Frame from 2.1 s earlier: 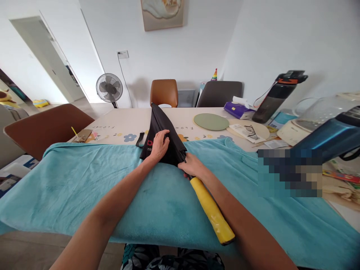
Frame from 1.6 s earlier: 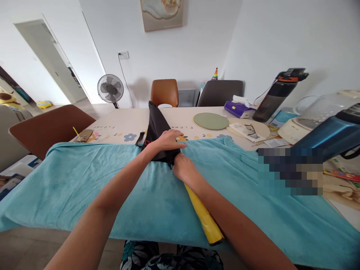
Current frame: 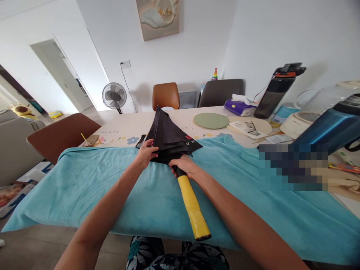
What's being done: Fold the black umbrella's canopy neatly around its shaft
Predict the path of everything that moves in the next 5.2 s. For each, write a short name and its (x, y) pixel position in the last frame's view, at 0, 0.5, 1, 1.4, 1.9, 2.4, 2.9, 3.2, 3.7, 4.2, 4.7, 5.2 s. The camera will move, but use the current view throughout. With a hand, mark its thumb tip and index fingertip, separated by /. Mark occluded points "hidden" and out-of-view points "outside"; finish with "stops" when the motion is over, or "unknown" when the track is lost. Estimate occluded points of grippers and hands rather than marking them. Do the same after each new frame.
black umbrella with yellow handle: (169, 146) (168, 146) (169, 147) (169, 146) (169, 145) (169, 145) (169, 144) (167, 144) (166, 145) (173, 143) (175, 136) (175, 137)
left hand: (159, 147)/(154, 139) (150, 135)/(150, 131) (160, 129)/(157, 134) (186, 120)/(187, 114) (179, 154)/(183, 144) (175, 150)/(185, 146) (164, 152)/(176, 147) (161, 153)/(172, 149) (165, 152)/(174, 149) (156, 146)/(160, 138) (157, 151)/(161, 148) (153, 144)/(150, 140)
right hand: (169, 164)/(171, 164) (168, 165)/(171, 164) (168, 165)/(171, 164) (168, 165)/(171, 166) (169, 165)/(171, 164) (168, 165)/(171, 163) (165, 168)/(169, 165) (168, 172)/(169, 167) (166, 165)/(166, 164) (172, 158)/(175, 159) (187, 141)/(187, 139) (180, 148)/(181, 149)

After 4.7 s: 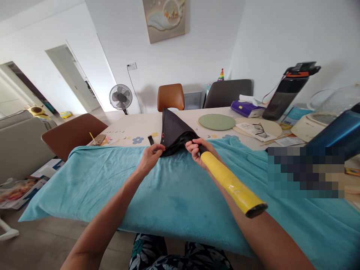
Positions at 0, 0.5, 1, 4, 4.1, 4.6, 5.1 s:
black umbrella with yellow handle: (180, 137) (179, 138) (173, 145) (178, 140) (176, 141) stops
left hand: (162, 151)/(166, 149) (158, 145)/(155, 140) (177, 140)/(174, 146) (163, 138)/(166, 138) (154, 136)/(159, 136) (158, 144)/(158, 134) (150, 140)/(152, 134)
right hand: (191, 141)/(192, 140) (184, 148)/(186, 149) (168, 166)/(173, 166) (177, 154)/(177, 154) (174, 157)/(174, 157) (173, 160)/(173, 160) (172, 156)/(175, 159)

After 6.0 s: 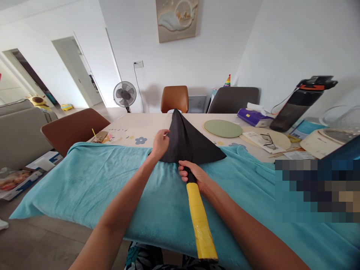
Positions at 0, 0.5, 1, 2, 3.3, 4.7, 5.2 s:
black umbrella with yellow handle: (183, 147) (189, 145) (191, 144) (185, 147) (186, 147) (182, 146) (182, 146)
right hand: (178, 161)/(183, 165) (184, 155)/(186, 159) (188, 155)/(188, 156) (180, 166)/(181, 165) (179, 160)/(181, 164) stops

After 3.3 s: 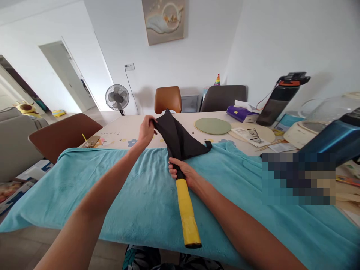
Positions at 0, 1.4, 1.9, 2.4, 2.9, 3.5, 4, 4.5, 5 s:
left hand: (152, 124)/(156, 121) (140, 149)/(143, 148) (163, 146)/(171, 138) (175, 140)/(177, 138) (181, 153)/(185, 158) (167, 141)/(169, 140) (207, 154)/(209, 147) (201, 140)/(198, 143) (196, 142)/(201, 137)
right hand: (169, 159)/(171, 163) (169, 160)/(172, 161) (169, 159)/(172, 160) (174, 150)/(174, 151) (174, 153)/(175, 154) (167, 162)/(170, 164) unknown

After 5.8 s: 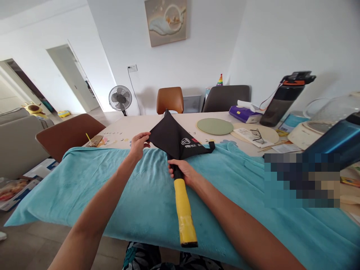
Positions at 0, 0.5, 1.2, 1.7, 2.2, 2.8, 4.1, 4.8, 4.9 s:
black umbrella with yellow handle: (173, 146) (171, 145) (172, 144) (174, 144) (174, 144) (173, 144) (180, 141) (173, 145) (174, 145)
left hand: (150, 136)/(151, 134) (144, 144)/(145, 141) (142, 144)/(143, 141) (142, 145)/(144, 143) (141, 145)/(142, 142) (140, 151)/(141, 147) (181, 156)/(178, 156) (195, 144)/(201, 145) (198, 145)/(207, 145)
right hand: (168, 162)/(170, 163) (173, 156)/(171, 159) (170, 156)/(171, 158) (170, 156)/(174, 160) (173, 157)/(175, 159) (171, 155)/(175, 159) (176, 150)/(177, 153) (170, 159)/(171, 161) (170, 161)/(170, 161)

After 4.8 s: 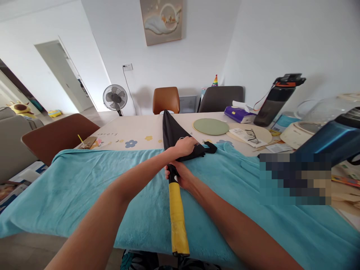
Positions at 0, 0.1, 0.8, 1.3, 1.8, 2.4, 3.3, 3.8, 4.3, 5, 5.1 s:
left hand: (192, 145)/(199, 145) (195, 146)/(204, 146) (191, 132)/(193, 131) (156, 128)/(158, 125) (145, 132)/(145, 131) (145, 132)/(143, 130) (174, 171)/(166, 169) (171, 170)/(168, 167) (172, 169)/(171, 167) (167, 164)/(164, 157) (164, 162)/(165, 154)

